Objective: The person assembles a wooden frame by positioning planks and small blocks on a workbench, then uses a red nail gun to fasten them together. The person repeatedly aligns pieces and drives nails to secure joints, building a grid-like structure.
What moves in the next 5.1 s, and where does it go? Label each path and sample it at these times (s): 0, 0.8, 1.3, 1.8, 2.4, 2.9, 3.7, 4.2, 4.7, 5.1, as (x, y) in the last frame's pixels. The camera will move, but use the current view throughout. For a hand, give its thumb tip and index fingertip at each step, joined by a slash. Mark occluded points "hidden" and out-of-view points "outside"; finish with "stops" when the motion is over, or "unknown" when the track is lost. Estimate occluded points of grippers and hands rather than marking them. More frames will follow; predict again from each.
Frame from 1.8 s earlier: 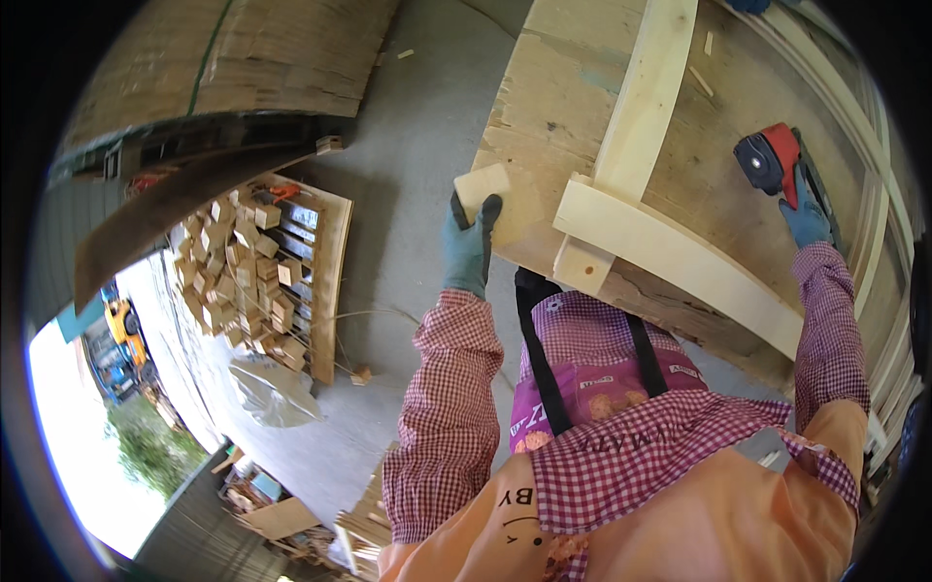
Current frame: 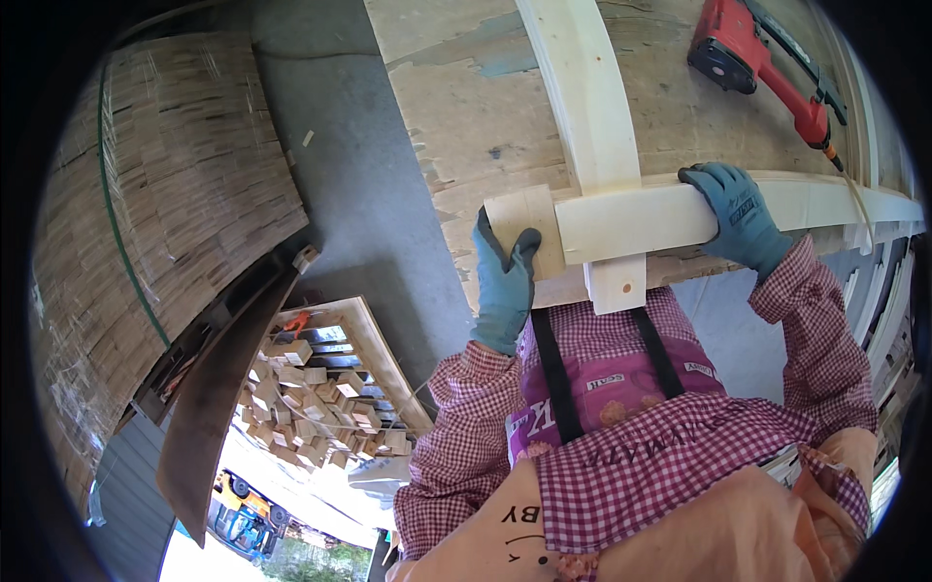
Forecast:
long pale wooden plank: (699, 212) (692, 219) (687, 218) (687, 227) (685, 228) (684, 225) (688, 216) (692, 215) (684, 220) (684, 220)
left hand: (529, 239)/(489, 205) (564, 241)/(491, 214) (544, 239)/(507, 220) (553, 249)/(511, 225) (557, 249)/(508, 229) (566, 257)/(507, 226) (573, 250)/(509, 224) stops
right hand: (698, 240)/(688, 175) (697, 237)/(690, 176) (698, 237)/(689, 172) (706, 232)/(693, 179) (705, 232)/(692, 181) (705, 231)/(691, 182) (647, 259)/(647, 190) (645, 254)/(647, 188) (607, 166)/(650, 170) (605, 168)/(646, 173)

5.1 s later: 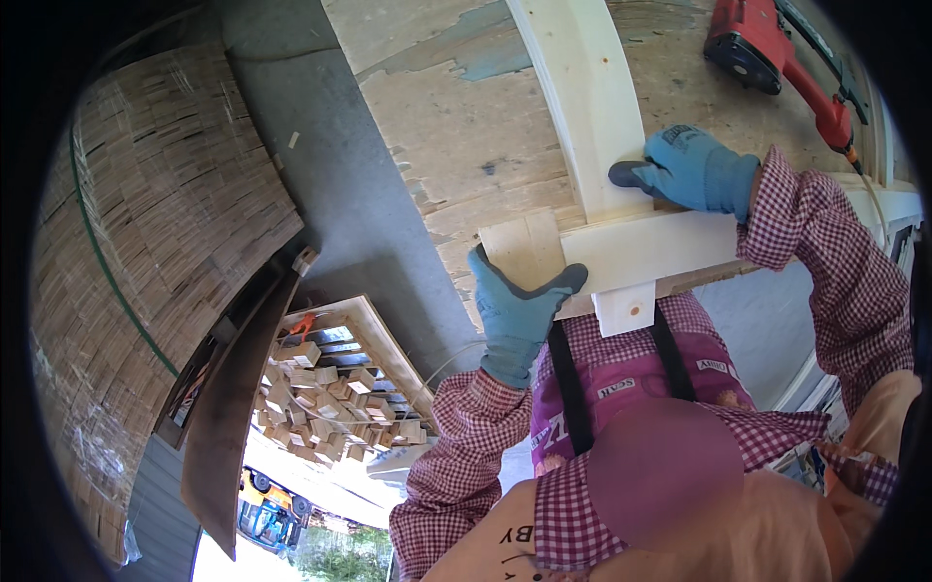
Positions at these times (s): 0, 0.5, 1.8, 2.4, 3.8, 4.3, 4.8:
small stack of wooden blocks: (521, 249) (519, 243) (516, 237) (509, 248) (524, 241) (516, 251) (507, 263)
long pale wooden plank: (699, 239) (699, 239) (746, 215) (751, 219) (720, 226) (763, 219) (754, 218)
right hand: (614, 177)/(657, 176) (636, 169)/(659, 164) (679, 241)/(671, 183) (679, 252)/(671, 190) (685, 248)/(678, 182) (682, 241)/(688, 174) (677, 249)/(681, 192)

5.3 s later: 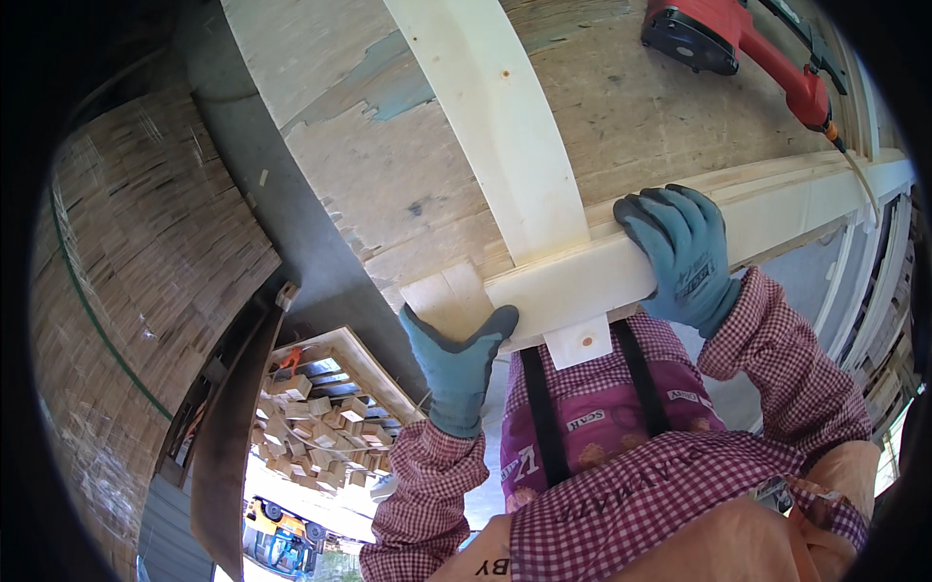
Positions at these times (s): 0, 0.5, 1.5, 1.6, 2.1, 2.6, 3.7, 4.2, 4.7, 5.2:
red pneumatic nail gun: (735, 38) (735, 38) (735, 38) (735, 38) (735, 38) (735, 38) (735, 38) (735, 38) (739, 10) (755, 380)
small stack of wooden blocks: (447, 300) (447, 297) (448, 291) (447, 290) (455, 283) (463, 275) (410, 289) stops
long pale wooden plank: (721, 224) (717, 236) (737, 237) (736, 236) (702, 242) (702, 250) (726, 254) (742, 263) stops
left hand: (502, 314)/(435, 288) (509, 305)/(437, 284) (510, 296)/(439, 277) (510, 296)/(439, 277) (518, 288)/(444, 272) (512, 281)/(452, 260) (473, 231)/(497, 216) (478, 248)/(491, 234) (472, 239)/(484, 226) (464, 224)/(489, 217)
right hand: (636, 267)/(630, 214) (625, 284)/(622, 208) (643, 261)/(623, 202) (643, 262)/(623, 203) (645, 259)/(628, 198) (646, 252)/(631, 191) (642, 254)/(625, 198) (725, 122)/(749, 50) (757, 48)/outside (729, 428)/(733, 369)

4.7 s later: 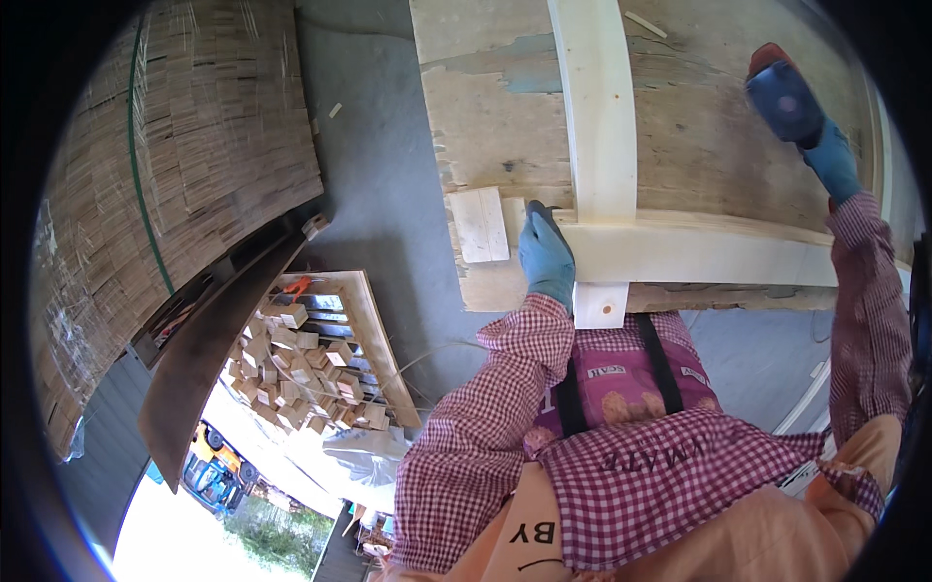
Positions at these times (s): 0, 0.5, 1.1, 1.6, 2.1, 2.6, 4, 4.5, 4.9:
red pneumatic nail gun: (788, 102) (735, 377) (658, 375) (714, 362) (719, 340) (702, 334) (766, 407) (851, 368) (858, 335)
left hand: (532, 211)/(540, 208) (533, 195)/(548, 200) (521, 191)/(541, 196) (528, 192)/(544, 197) (532, 192)/(551, 198) (533, 190)/(554, 201) (695, 277)/(692, 253) (822, 289)/(810, 288) (833, 281)/(810, 266)
right hand: (793, 134)/(807, 96) (705, 422)/(716, 371) (649, 408)/(669, 352) (667, 411)/(671, 363) (671, 399)/(674, 351) (667, 405)/(672, 357) (742, 422)/(759, 409) (834, 372)/(834, 367) (845, 346)/(855, 332)

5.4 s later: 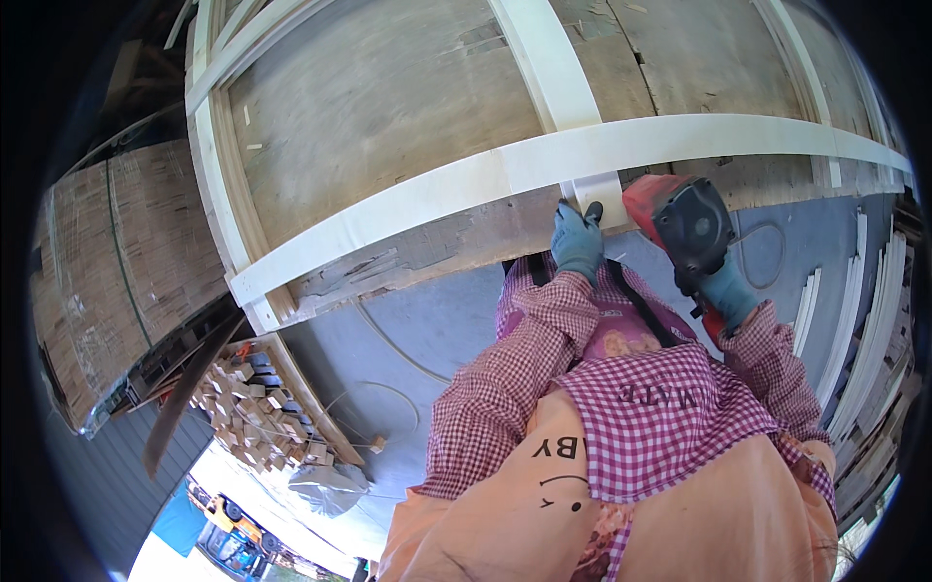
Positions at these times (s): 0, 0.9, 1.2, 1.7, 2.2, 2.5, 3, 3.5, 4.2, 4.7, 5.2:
red pneumatic nail gun: (681, 233) (675, 236) (675, 238) (702, 229) (708, 221) (681, 246) (661, 266) (658, 275) (679, 262) (694, 180) (701, 208)
left hand: (596, 209)/(559, 203) (584, 206)/(571, 204) (583, 203)/(571, 206) (582, 202)/(570, 208) (583, 205)/(572, 211) (579, 208)/(566, 212) (543, 184)/(527, 127) (545, 181)/(532, 135) (545, 182)/(534, 134) (547, 184)/(537, 139) (550, 192)/(539, 151)
right hand: (674, 273)/(678, 251) (667, 267)/(670, 255) (667, 270)/(669, 257) (691, 265)/(688, 261) (703, 266)/(702, 275) (677, 275)/(674, 267) (650, 309)/(642, 281) (645, 319)/(634, 298) (667, 309)/(660, 289) (690, 223)/(685, 222) (694, 245)/(685, 235)

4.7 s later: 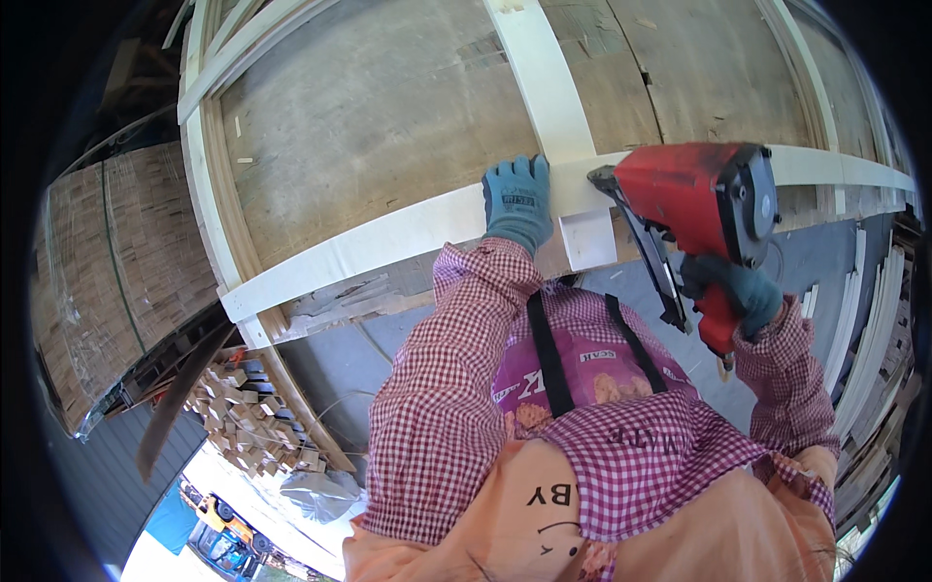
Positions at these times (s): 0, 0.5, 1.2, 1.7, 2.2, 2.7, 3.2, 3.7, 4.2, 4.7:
red pneumatic nail gun: (696, 218) (702, 246) (696, 234) (691, 248) (715, 263) (675, 255) (662, 265) (675, 208) outside outside
small stack of wooden blocks: hidden hidden hidden hidden (210, 318) (238, 313) (230, 312) (355, 184) (470, 149) (472, 99)
left hand: (542, 213)/(532, 165) (545, 222)/(535, 178) (546, 222)/(538, 175) (547, 217)/(536, 175) (551, 218)/(515, 147) (252, 323)/(237, 345) (245, 311)/(239, 328) (391, 204)/(367, 206) (491, 171)/(438, 174) outside
right hand: (689, 265)/(684, 262) (692, 285)/(684, 274) (694, 288)/(686, 273) (687, 304)/(680, 300) (714, 313)/(705, 317) (663, 297)/(664, 287) (650, 327)/(646, 324) (683, 273)/(661, 241) outside (709, 21)/(707, 24)

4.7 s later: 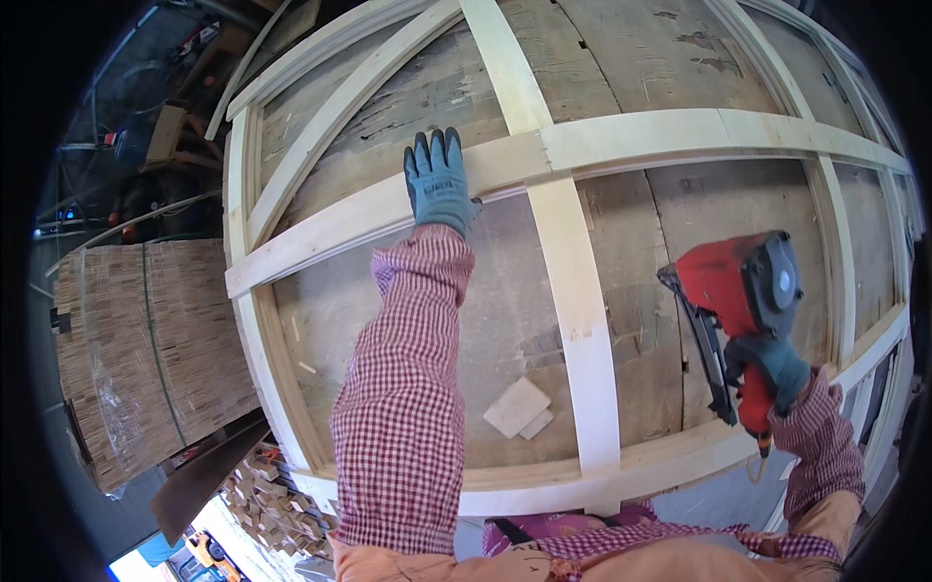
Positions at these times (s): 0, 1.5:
red pneumatic nail gun: (735, 306) (661, 144)
left hand: (478, 200)/(448, 133) (488, 204)/(470, 151)
right hand: (735, 347)/(732, 346) (666, 193)/(677, 204)

